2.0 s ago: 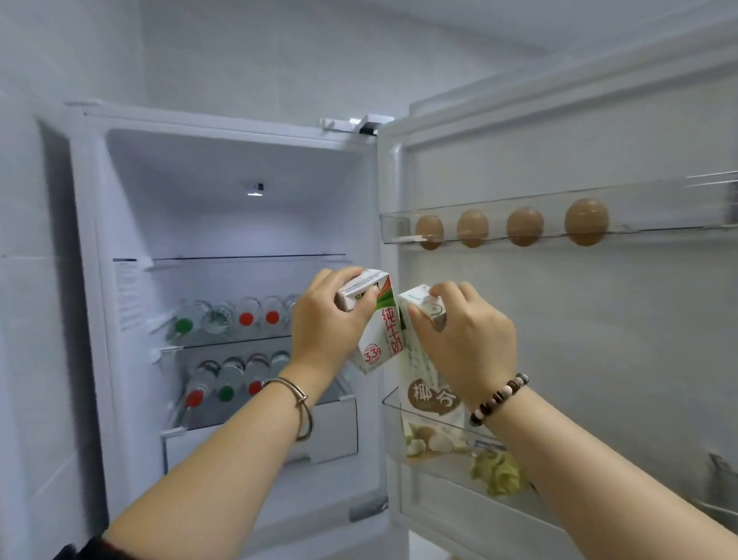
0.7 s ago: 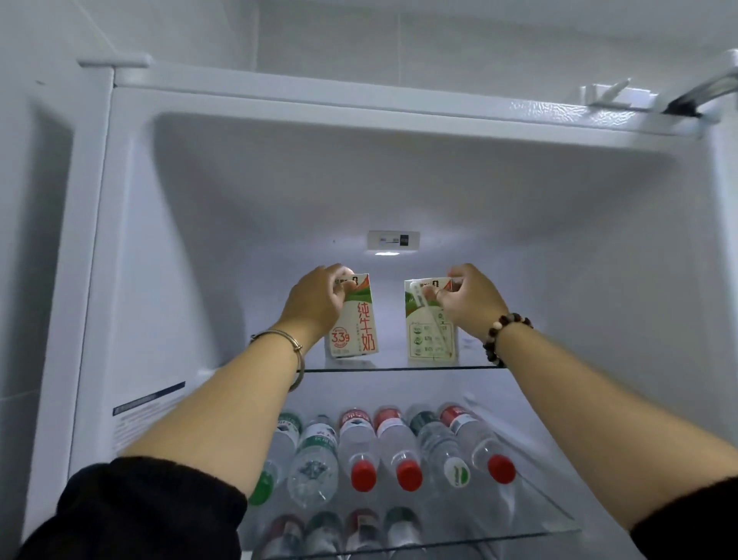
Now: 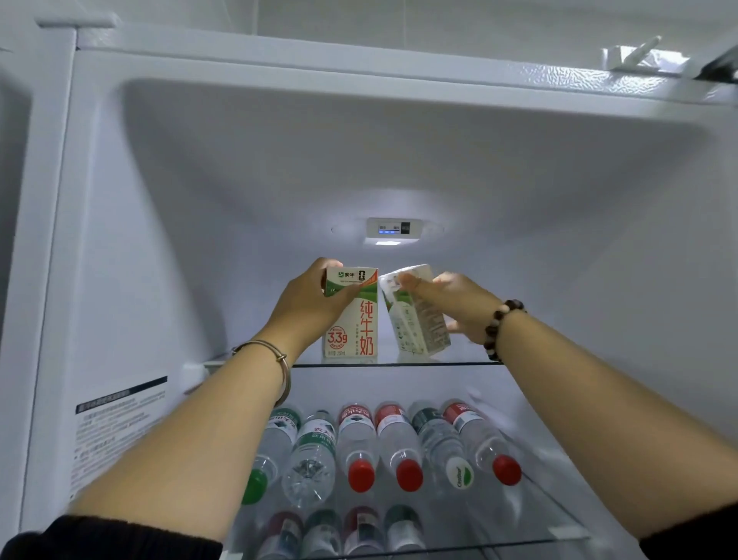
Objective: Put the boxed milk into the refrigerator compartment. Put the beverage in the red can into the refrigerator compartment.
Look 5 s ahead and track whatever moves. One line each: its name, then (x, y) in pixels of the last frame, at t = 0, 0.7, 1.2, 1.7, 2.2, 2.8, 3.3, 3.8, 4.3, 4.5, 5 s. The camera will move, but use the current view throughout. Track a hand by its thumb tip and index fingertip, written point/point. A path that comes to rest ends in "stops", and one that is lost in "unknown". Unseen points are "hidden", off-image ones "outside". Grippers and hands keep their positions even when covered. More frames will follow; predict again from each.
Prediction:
white and green milk carton: (351, 314) (339, 313) (312, 312) (306, 312) stops
white and green milk carton: (414, 311) (410, 312) (369, 312) (353, 310) stops
left hand: (360, 275)/(349, 273) (333, 279)/(329, 260) (295, 276)/(306, 261) (290, 264)/(299, 249) (444, 327)/(431, 282) outside unknown
right hand: (396, 276)/(405, 302) (396, 308)/(401, 310) (356, 317)/(360, 314) (350, 310)/(365, 317) (502, 305)/(519, 279) unknown

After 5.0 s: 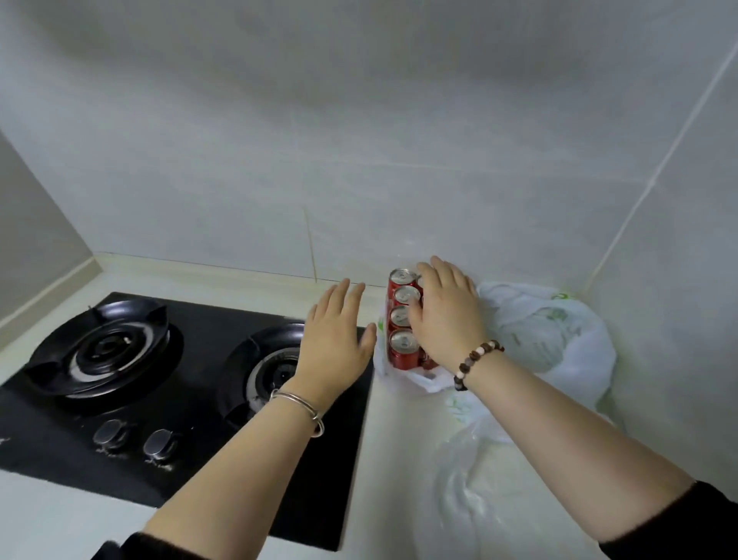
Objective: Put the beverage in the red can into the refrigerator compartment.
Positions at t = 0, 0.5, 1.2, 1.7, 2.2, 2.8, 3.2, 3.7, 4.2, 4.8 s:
red cola can: (404, 352) (408, 349) (408, 336) (316, 346) outside hidden hidden hidden hidden hidden
red cola can: (428, 360) (436, 336) (438, 317) (366, 323) outside hidden hidden hidden hidden hidden
left hand: (372, 321)/(358, 286) (424, 357)/(396, 337) (423, 343)/(398, 321) (333, 336)/(302, 308) outside unknown
right hand: (414, 296)/(421, 266) (431, 347)/(436, 313) (431, 332)/(435, 298) (351, 319)/(357, 279) outside unknown

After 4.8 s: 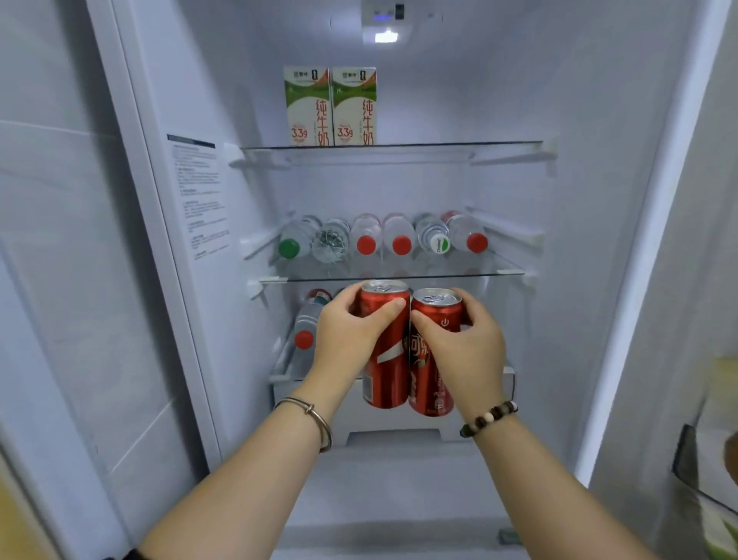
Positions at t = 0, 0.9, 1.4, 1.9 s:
red cola can: (385, 344) (415, 49) (423, 67) (427, 82)
red cola can: (435, 352) (494, 71) (485, 65) (473, 83)
left hand: (401, 299)/(390, 284) outside outside/(425, 3) (448, 11)/(425, 21)
right hand: (412, 312)/(436, 291) outside outside (460, 25)/(471, 30)

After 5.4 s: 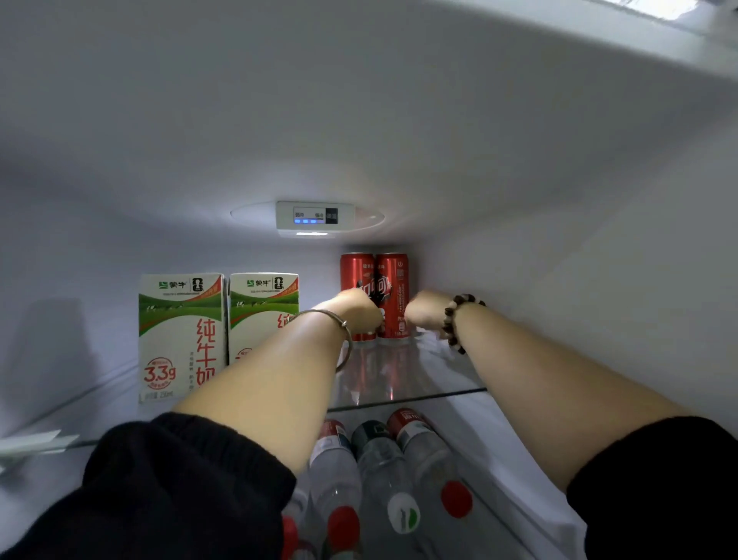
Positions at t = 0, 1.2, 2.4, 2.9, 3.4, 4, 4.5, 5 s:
red cola can: (359, 296) (373, 315) stops

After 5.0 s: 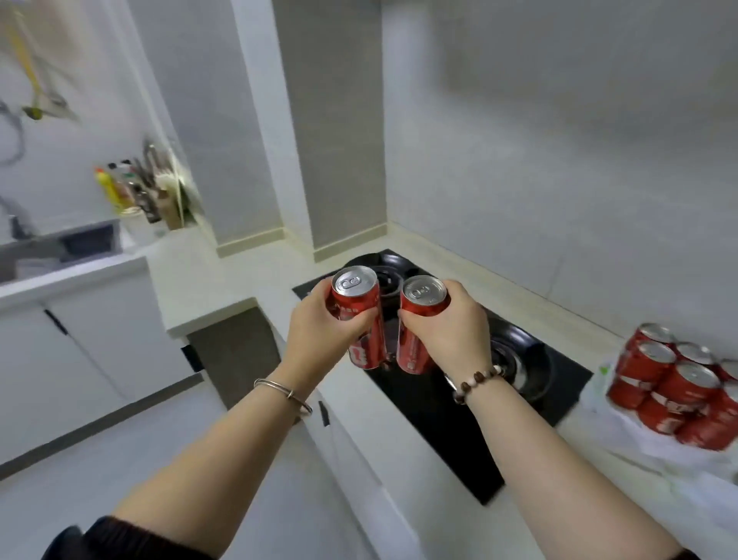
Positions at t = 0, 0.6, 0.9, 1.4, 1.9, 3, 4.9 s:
red cola can: (420, 324) outside hidden hidden hidden hidden hidden

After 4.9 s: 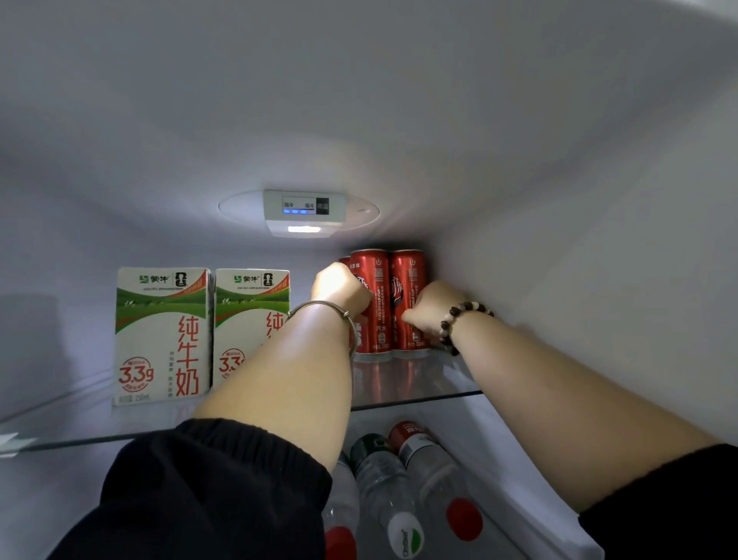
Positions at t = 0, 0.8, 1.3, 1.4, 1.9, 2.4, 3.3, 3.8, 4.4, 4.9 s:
left hand: (371, 296)/(353, 285) (398, 271)/(398, 289) (560, 297)/(516, 185) (696, 292)/(627, 130) unknown
right hand: (402, 308)/(418, 320) (448, 275)/(446, 279) outside unknown

